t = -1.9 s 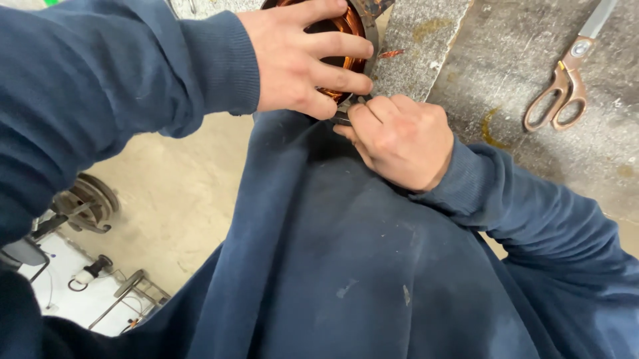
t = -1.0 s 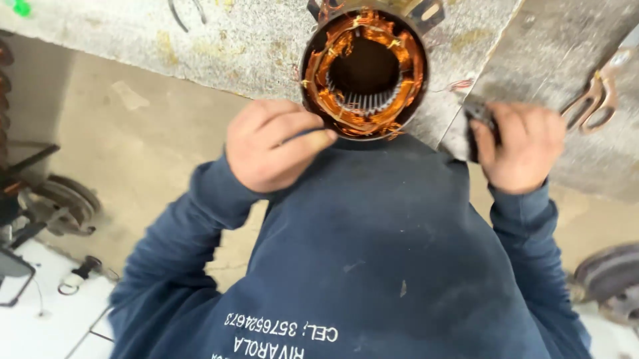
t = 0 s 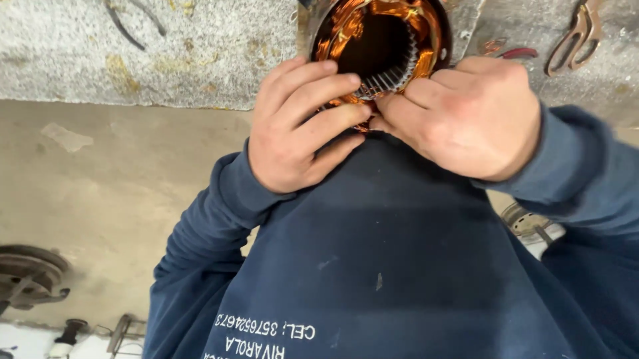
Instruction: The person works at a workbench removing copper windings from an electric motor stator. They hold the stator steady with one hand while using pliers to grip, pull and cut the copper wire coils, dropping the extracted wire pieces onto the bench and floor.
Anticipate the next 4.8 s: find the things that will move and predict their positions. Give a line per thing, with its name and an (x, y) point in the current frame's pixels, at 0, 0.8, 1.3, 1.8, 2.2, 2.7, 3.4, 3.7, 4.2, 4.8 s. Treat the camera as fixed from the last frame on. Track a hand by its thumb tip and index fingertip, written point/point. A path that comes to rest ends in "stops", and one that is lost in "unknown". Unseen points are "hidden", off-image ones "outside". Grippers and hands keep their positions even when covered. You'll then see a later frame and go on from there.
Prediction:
motor stator with copper windings: (379, 48) (382, 59) (378, 65) (385, 70) (388, 65) (379, 63) (391, 74) (404, 66) stops
red-handled needle-nose pliers: (504, 56) (504, 56) (504, 56) (504, 56) (504, 56) (504, 56) (533, 88) (589, 120) (508, 221) (427, 157)
left hand: (356, 138)/(361, 116) (355, 128)/(364, 105) (354, 123)/(369, 111) (352, 124)/(373, 118) (360, 133)/(386, 132) (360, 130)/(387, 123) (358, 145)/(376, 132) (386, 176)/(389, 169) (418, 234)/(439, 204) (303, 127)/(314, 92)
right hand: (380, 118)/(386, 94) (408, 121)/(417, 105) (406, 129)/(415, 121) (436, 154)/(427, 134) (410, 155)/(402, 135) (484, 125)/(490, 108) (497, 91)/(519, 70) (573, 135)/(544, 116) (451, 209)/(438, 189) (507, 127)/(469, 91)

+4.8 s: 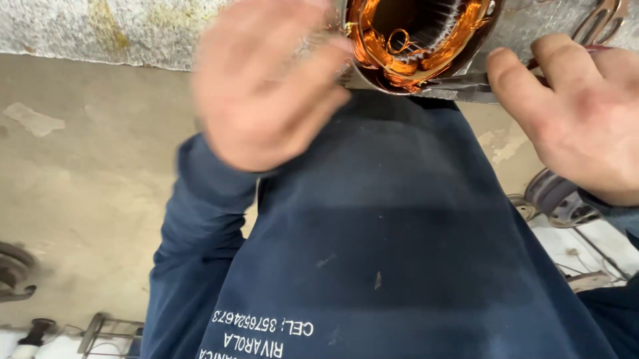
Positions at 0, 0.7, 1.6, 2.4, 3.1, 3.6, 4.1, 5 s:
motor stator with copper windings: (421, 22) (407, 19) (391, 35) (368, 27) (364, 36) (391, 27) (390, 21) (375, 34)
red-handled needle-nose pliers: (489, 88) (466, 94) (457, 108) (434, 102) (448, 126) (444, 99) (433, 94) (421, 125)
left hand: (307, 87)/(325, 38) (368, 104)/(382, 76) (361, 107)/(384, 103) (365, 79)/(355, 77) (362, 94)/(361, 82) (378, 81)/(364, 76) (373, 73)/(365, 69) (359, 79)/(349, 82)
right hand: (531, 94)/(495, 52) (498, 86)/(489, 62) (483, 96)/(480, 85) (460, 100)/(451, 82) (470, 130)/(457, 111) (497, 105)/(461, 73) (483, 94)/(462, 74) (455, 102)/(435, 92)

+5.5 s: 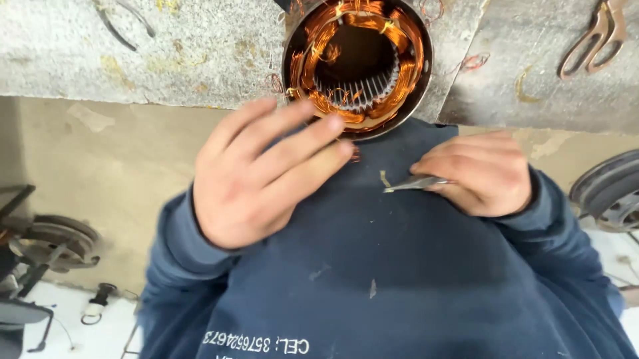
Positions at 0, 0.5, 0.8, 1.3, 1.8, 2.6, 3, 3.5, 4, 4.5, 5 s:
motor stator with copper windings: (356, 66) (356, 66) (356, 66) (356, 66) (313, 73) (312, 75) (307, 62) (313, 66) (310, 78) (323, 75) (312, 82)
red-handled needle-nose pliers: (431, 182) (406, 189) (402, 165) (410, 158) (394, 146) (368, 146) (347, 147) (363, 136) (364, 143) (377, 133) (369, 134)
left hand: (319, 169)/(352, 144) (348, 203)/(377, 190) (161, 86)/(182, 65) (140, 113)/(121, 78) (308, 127)/(346, 106) (290, 120)/(316, 101) (313, 113)/(338, 71) (318, 100)/(339, 75) (314, 117)/(321, 93) (321, 105)/(332, 75) (313, 118)/(323, 69)
right hand: (422, 182)/(421, 166) (410, 187)/(398, 172) (409, 176)/(393, 159) (419, 164)/(407, 146) (441, 148)/(408, 123) (412, 162)/(413, 145) (390, 164)/(393, 146) (411, 147)/(419, 149) (403, 155)/(409, 164) (420, 164)/(412, 149) (413, 176)/(402, 153)

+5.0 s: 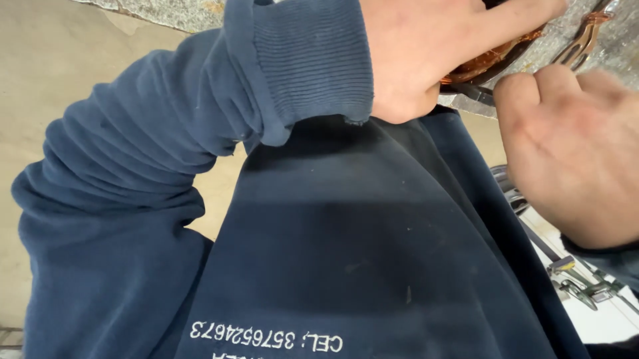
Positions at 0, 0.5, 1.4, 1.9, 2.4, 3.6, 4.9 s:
motor stator with copper windings: (471, 20) (474, 19) (476, 5) (459, 28) (461, 32) (470, 34) (486, 14)
red-handled needle-nose pliers: (485, 96) (499, 93) (537, 129) (510, 103) (496, 101) (497, 106) (552, 125)
left hand: (448, 64)/outside (436, 56)/outside (437, 68)/(542, 10) (453, 98)/(544, 31) (443, 78)/(544, 31) (444, 61)/(529, 26) (449, 40)/(532, 9)
right hand: (529, 142)/(531, 116) (508, 113)/(519, 87) (548, 142)/(551, 117) (553, 121)/(556, 114) (531, 127)/(548, 128) (557, 134)/(542, 105) (556, 146)/(546, 122)

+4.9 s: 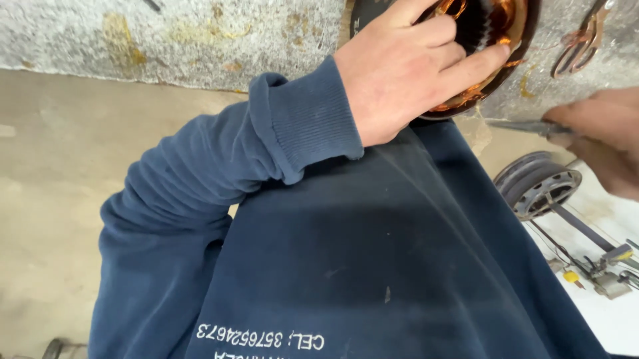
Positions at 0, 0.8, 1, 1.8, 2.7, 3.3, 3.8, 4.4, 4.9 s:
motor stator with copper windings: (459, 42) (496, 54) (496, 54) (430, 65) (433, 81) (431, 60) (480, 62) (468, 55) (462, 49)
red-handled needle-nose pliers: (544, 128) (479, 178) (470, 152) (474, 109) (521, 55) (472, 93) (496, 95) (546, 127) (509, 98)
short yellowish binding scrap: (480, 124) (447, 176) hidden hidden hidden hidden hidden hidden hidden
left hand: (427, 70)/(493, 41) (439, 172)/(462, 163) (307, 76)/(312, 80) (340, 24)/(341, 14) (345, 100)/(343, 71) (456, 131)/(474, 99) (435, 140)/(461, 113) (414, 140)/(448, 123) (441, 98)/(437, 89)
right hand: (551, 147)/(538, 125) (480, 185)/(474, 162) (473, 167)/(465, 145) (441, 120)/(451, 97) (493, 63)/(490, 52) (461, 99)/(451, 84) (480, 98)/(469, 84) (543, 126)/(530, 93) (547, 95)/(532, 58)

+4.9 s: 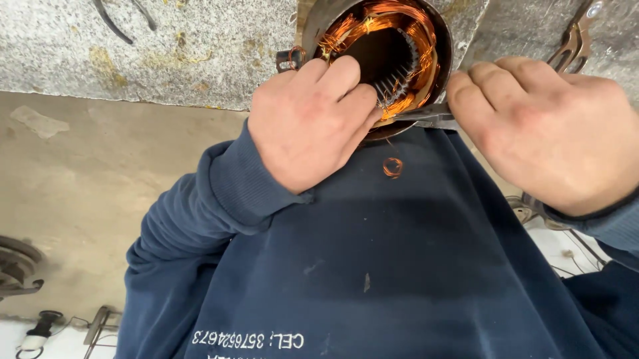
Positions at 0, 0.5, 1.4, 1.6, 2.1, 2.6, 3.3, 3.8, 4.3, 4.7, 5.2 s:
motor stator with copper windings: (377, 66) (374, 53) (363, 44) (362, 44) (362, 65) (376, 60) (386, 64) (386, 64) (375, 65) (378, 70) (378, 61)
red-handled needle-nose pliers: (441, 112) (429, 110) (423, 104) (421, 104) (463, 131) (508, 136) (463, 159) (457, 125) (453, 129) (442, 128) (449, 127)
curved yellowish binding scrap: hidden hidden hidden hidden (405, 152) (470, 144) hidden hidden hidden hidden hidden
left hand: (375, 113)/(364, 106) (362, 113)/(385, 93) (354, 108)/(352, 103) (352, 108)/(351, 106) (348, 116)/(350, 112) (393, 119)/(410, 84) (391, 169)/(430, 155) (285, 133)/(279, 106) (355, 144)/(370, 125) (347, 148)/(364, 134) (350, 142)/(364, 126)
right hand: (480, 108)/(461, 69) (478, 108)/(472, 76) (455, 101)/(442, 84) (445, 105)/(443, 87) (443, 135)/(454, 114) (473, 139)/(478, 120) (444, 162)/(449, 134) (494, 135)/(473, 103) (483, 131)/(488, 115) (475, 131)/(479, 120) (465, 148)/(493, 129)

